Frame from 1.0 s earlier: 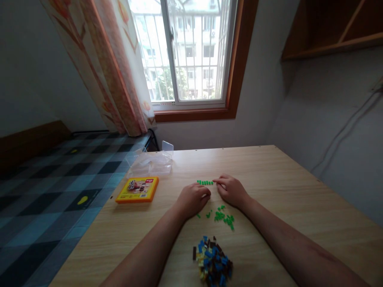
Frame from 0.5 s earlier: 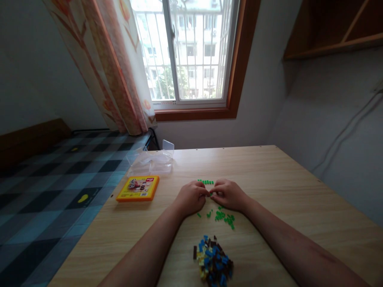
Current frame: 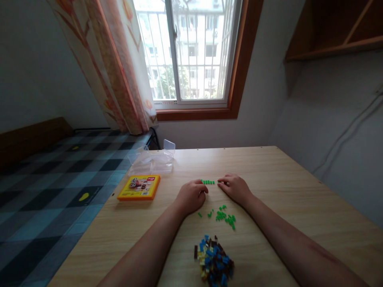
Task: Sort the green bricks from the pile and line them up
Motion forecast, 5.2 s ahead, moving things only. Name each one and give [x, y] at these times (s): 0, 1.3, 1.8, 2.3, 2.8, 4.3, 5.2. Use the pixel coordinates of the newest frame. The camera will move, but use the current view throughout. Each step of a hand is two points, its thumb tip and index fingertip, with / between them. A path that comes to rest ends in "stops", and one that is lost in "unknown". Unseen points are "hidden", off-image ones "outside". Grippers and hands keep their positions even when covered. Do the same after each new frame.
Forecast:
small green brick: hidden hidden hidden hidden hidden [214, 199] [223, 193]
left hand: [202, 193]/[208, 195] [201, 191]/[207, 193] [197, 188]/[203, 190] [200, 199]/[206, 199] [200, 214]/[204, 213] [195, 203]/[202, 200] [199, 203]/[201, 205]
right hand: [220, 183]/[218, 183] [220, 183]/[217, 183] [222, 180]/[219, 179] [227, 185]/[223, 183] [229, 194]/[226, 196] [220, 199]/[213, 198] [225, 195]/[224, 194]

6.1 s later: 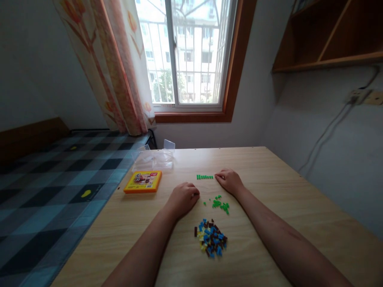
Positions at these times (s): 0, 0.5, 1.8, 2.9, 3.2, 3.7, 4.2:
small green brick: hidden hidden [201, 193] [217, 175] [216, 177] stops
left hand: [197, 195]/[199, 198] [197, 195]/[199, 198] [192, 197]/[201, 196] [189, 192]/[194, 195] stops
right hand: [216, 176]/[215, 177] [216, 176]/[214, 178] [206, 194]/[200, 195] [218, 176]/[216, 175] stops

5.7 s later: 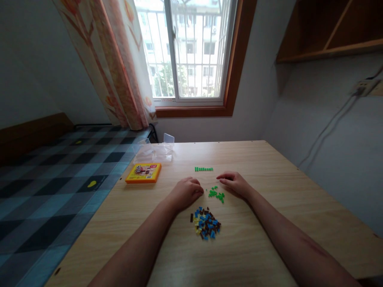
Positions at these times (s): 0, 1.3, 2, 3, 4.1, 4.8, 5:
left hand: [202, 193]/[203, 195] [203, 191]/[202, 194] [203, 192]/[204, 193] [202, 193]/[204, 193] [201, 192]/[203, 192] [200, 194]/[206, 187] [200, 195]/[205, 185]
right hand: [219, 181]/[216, 180] [226, 193]/[217, 177] [226, 194]/[217, 180] [226, 191]/[214, 180] [223, 183]/[218, 180] stops

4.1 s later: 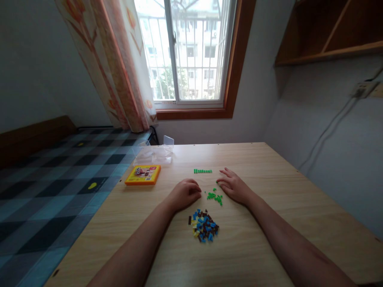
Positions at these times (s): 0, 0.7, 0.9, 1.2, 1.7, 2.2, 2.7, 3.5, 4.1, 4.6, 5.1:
tiny green brick: [217, 183] [217, 181] [217, 180] [217, 178] [215, 171] stops
tiny green brick: hidden [219, 185] [219, 185] [219, 185] [219, 185] [219, 185] [219, 185] [219, 185] [219, 185] [217, 175] [215, 173]
left hand: [199, 194]/[201, 194] [199, 197]/[205, 190] [199, 197]/[204, 187] [197, 190]/[201, 186] [190, 177]/[191, 179] stops
right hand: [222, 185]/[217, 182] [222, 186]/[217, 182] [222, 186]/[216, 183] [221, 182]/[216, 178] [219, 175]/[216, 170] [217, 174]/[214, 170] [216, 176]/[213, 172] [216, 176]/[213, 171] [224, 184]/[221, 186] [221, 176]/[217, 177] [219, 174]/[216, 174]

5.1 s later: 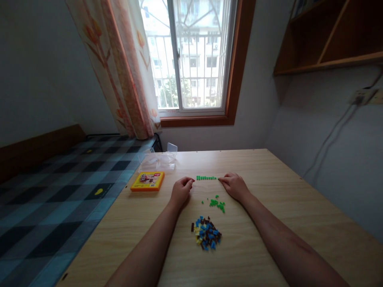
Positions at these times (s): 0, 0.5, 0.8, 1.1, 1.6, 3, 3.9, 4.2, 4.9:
tiny green brick: hidden hidden hidden hidden hidden [217, 194] [219, 194] [226, 188] [225, 188]
left hand: [193, 181]/[195, 182] [193, 181]/[195, 182] [192, 180]/[194, 182] [192, 180]/[194, 181] [193, 183]/[195, 182] [202, 202]/[205, 202] [201, 202]/[205, 201] [198, 199]/[201, 200] [198, 199]/[201, 201]
right hand: [222, 181]/[219, 180] [223, 180]/[219, 176] [223, 181]/[219, 175] [222, 181]/[218, 178] [225, 182]/[222, 173] [219, 193]/[217, 195] [221, 194]/[220, 197] [228, 188]/[225, 189] [230, 188]/[226, 188]

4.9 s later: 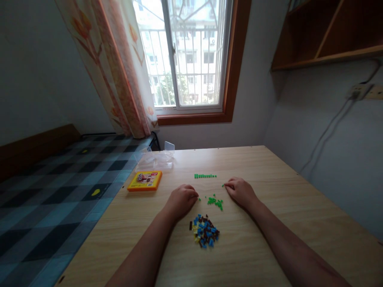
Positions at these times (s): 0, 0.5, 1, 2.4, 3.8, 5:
right hand: [228, 185]/[224, 185] [229, 183]/[225, 178] [225, 187]/[222, 186] [219, 181]/[216, 175] [228, 174]/[222, 172] [222, 188]/[218, 188]

